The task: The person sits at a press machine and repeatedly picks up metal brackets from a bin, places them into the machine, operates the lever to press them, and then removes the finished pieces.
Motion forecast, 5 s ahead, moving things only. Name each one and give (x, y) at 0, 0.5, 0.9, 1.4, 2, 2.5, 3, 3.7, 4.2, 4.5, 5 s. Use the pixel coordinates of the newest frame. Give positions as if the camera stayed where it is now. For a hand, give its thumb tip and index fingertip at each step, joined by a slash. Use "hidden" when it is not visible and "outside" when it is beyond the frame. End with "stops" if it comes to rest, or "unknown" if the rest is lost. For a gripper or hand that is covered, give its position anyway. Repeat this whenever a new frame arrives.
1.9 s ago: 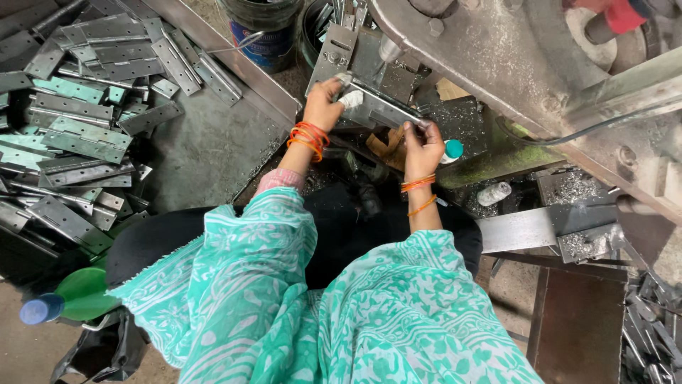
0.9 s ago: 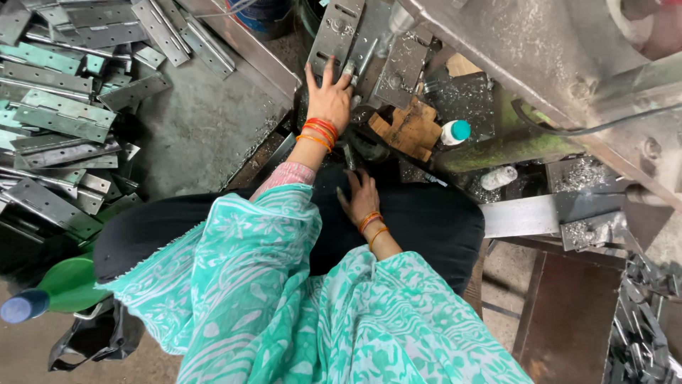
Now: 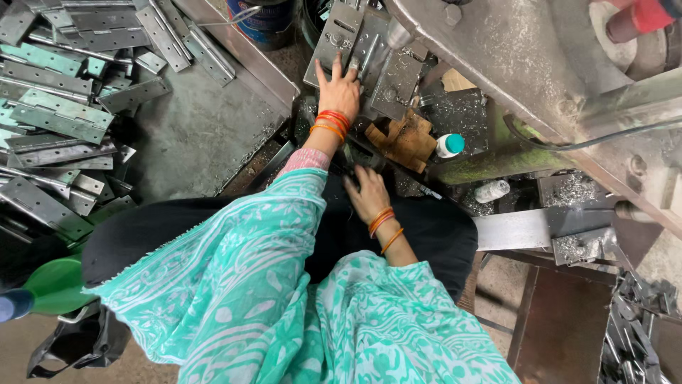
steel hinge: (370, 55) (372, 36) (373, 37) (367, 26) (367, 26) (367, 26) (367, 26) (367, 26) (367, 26) (367, 26) hidden
steel hinge: (211, 53) (211, 53) (211, 53) (211, 53) (192, 54) (196, 64) (245, 78) (364, 82) (362, 66) (360, 67) (362, 61)
bent metal lever with black grip: (355, 177) (354, 181) (355, 178) (350, 190) (351, 170) (352, 166) (354, 170) (357, 163) (347, 174) (348, 165) (348, 183)
left hand: (357, 90)/(353, 88) (368, 81)/(362, 75) (365, 73)/(358, 70) (339, 85)/(338, 70) (237, 67)/(211, 66) (210, 77)/(204, 83) (251, 99)/(243, 98) (339, 105)/(345, 95) (340, 104)/(344, 93) (341, 95)/(339, 93) (345, 92)/(345, 85)
right hand: (345, 180)/(354, 165) (340, 191)/(348, 176) (343, 184)/(352, 173) (337, 192)/(346, 176) (343, 170)/(348, 158) (344, 168)/(348, 158) (345, 171)/(350, 161) (347, 173)/(353, 157) (329, 194)/(343, 170) (340, 173)/(351, 157) (333, 194)/(347, 171)

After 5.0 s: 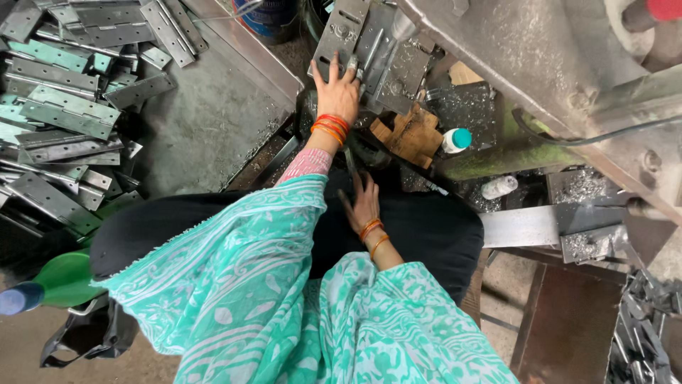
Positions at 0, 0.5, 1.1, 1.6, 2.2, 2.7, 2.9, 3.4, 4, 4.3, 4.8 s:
steel hinge: (372, 58) (378, 41) (379, 38) (382, 37) (364, 86) (369, 113) (378, 106) (364, 83) (370, 65) (368, 60) (375, 49)
bent metal lever with black grip: (356, 181) (357, 183) (365, 177) (355, 182) (366, 179) (371, 187) (371, 187) (371, 187) (355, 174) (358, 165) (357, 178)
left hand: (354, 90)/(353, 82) (367, 76)/(366, 69) (369, 72)/(363, 66) (367, 66)/(362, 62) (344, 124)/(343, 117) (343, 113)/(344, 103) (344, 97)/(348, 83) (355, 122)/(347, 98) (350, 100)/(351, 91) (353, 89)/(352, 84) (357, 82)/(357, 75)
right hand: (341, 192)/(355, 169) (341, 191)/(360, 166) (364, 176)/(385, 144) (349, 188)/(367, 163) (373, 166)/(384, 141) (382, 153)/(398, 127) (390, 131)/(399, 113) (364, 127)/(365, 103) (337, 193)/(350, 166) (348, 175)/(361, 151) (343, 187)/(354, 164)

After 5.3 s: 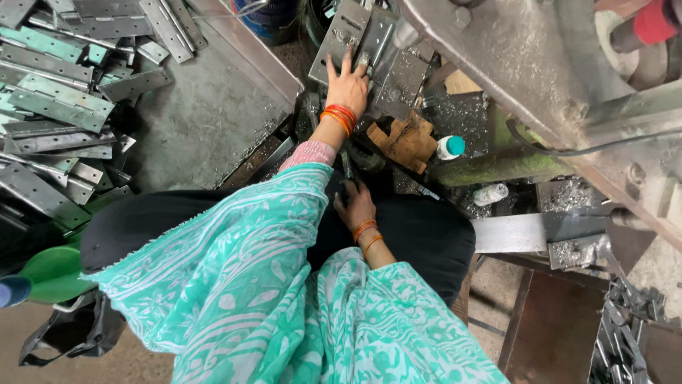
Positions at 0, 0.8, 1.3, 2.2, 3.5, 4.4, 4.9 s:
steel hinge: (378, 45) (373, 30) (365, 46) (365, 46) (365, 46) (365, 46) hidden
steel hinge: (136, 84) (136, 84) (136, 84) (216, 87) (357, 90) (360, 89) (364, 80)
bent metal lever with black grip: (350, 186) (342, 185) (345, 174) (353, 159) (356, 160) (353, 163) (347, 184)
left hand: (360, 85)/(360, 78) (361, 72)/(358, 65) (218, 85)/(205, 62) (227, 106)/(207, 82) (337, 95)/(334, 74) (338, 118)/(338, 110) (340, 110)/(340, 100)
right hand: (332, 198)/(340, 183) (329, 196)/(335, 181) (337, 182)/(344, 164) (344, 166)/(352, 155) (341, 176)/(349, 159) (338, 178)/(347, 161) (327, 201)/(339, 177)

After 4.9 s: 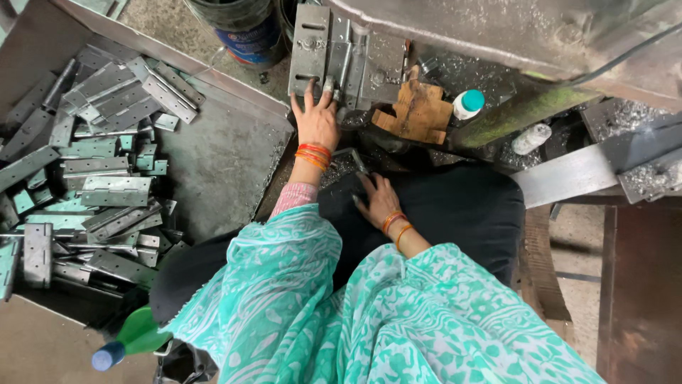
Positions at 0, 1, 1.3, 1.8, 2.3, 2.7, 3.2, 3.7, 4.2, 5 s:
steel hinge: (345, 73) (346, 52) (347, 41) (347, 36) (347, 37) (341, 46) (341, 96) (357, 116) (333, 87) (344, 64)
left hand: (335, 110)/(332, 100) (339, 88)/(338, 80) (343, 78)/(342, 69) (343, 80)/(340, 73) (341, 67)/(341, 60) (346, 80)/(336, 81) (333, 126)/(329, 123) (328, 117)/(326, 102) (338, 124)/(326, 101) (336, 104)/(336, 90)
right hand: (354, 202)/(358, 174) (356, 184)/(362, 164) (357, 188)/(362, 169) (358, 178)/(364, 161) (354, 197)/(359, 180) (357, 183)/(359, 166) (354, 182)/(361, 165) (376, 126)/(381, 108) (349, 127)/(339, 102) (358, 180)/(364, 152)

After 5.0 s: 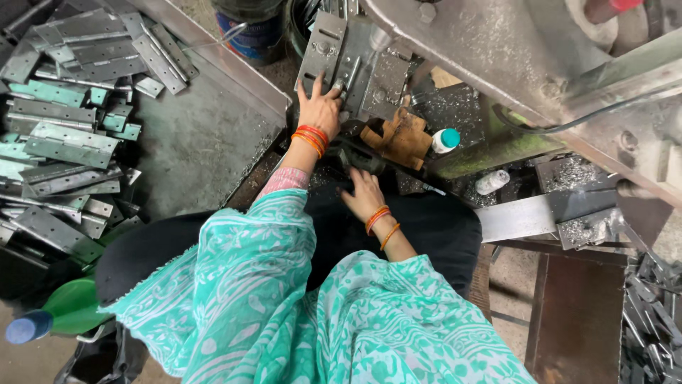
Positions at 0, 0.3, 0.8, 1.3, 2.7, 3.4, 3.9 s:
steel hinge: (354, 80) (353, 83) (351, 82) (352, 65) (359, 55) stops
bent metal lever with black grip: (352, 178) (351, 179) (348, 183) (349, 192) (349, 180) (352, 173) (349, 191)
left hand: (334, 114)/(337, 102) (336, 118)/(340, 102) (339, 110)/(338, 103) (343, 99)/(343, 92) (336, 93)/(342, 86) (345, 95)/(347, 89) (350, 95)/(352, 84)
right hand: (340, 189)/(350, 164) (338, 193)/(347, 172) (338, 189)/(348, 172) (336, 201)/(342, 186) (338, 184)/(348, 176) (342, 178)/(350, 172) (339, 198)/(344, 187)

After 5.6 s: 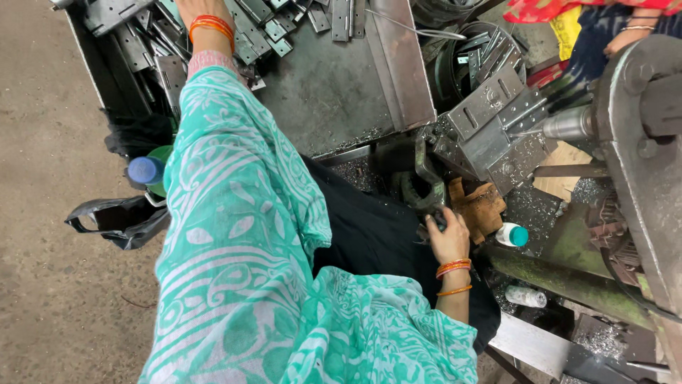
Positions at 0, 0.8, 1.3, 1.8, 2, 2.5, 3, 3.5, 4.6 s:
steel hinge: hidden hidden (322, 94) (344, 116) (342, 117) (362, 91) (408, 82) (408, 78) (412, 118)
steel hinge: hidden hidden (309, 106) (348, 135) stops
bent metal lever with black grip: (438, 220) (446, 225) (438, 223) (442, 213) (439, 209) (438, 206) (441, 195) (442, 194) (448, 218)
right hand: (429, 217)/(439, 207) (439, 224)/(444, 212) (432, 221)/(439, 210) (434, 214)/(441, 203) (433, 212)/(439, 201) (431, 213)/(438, 202) (428, 205)/(435, 194) (423, 210)/(439, 190) (418, 241)/(444, 211)

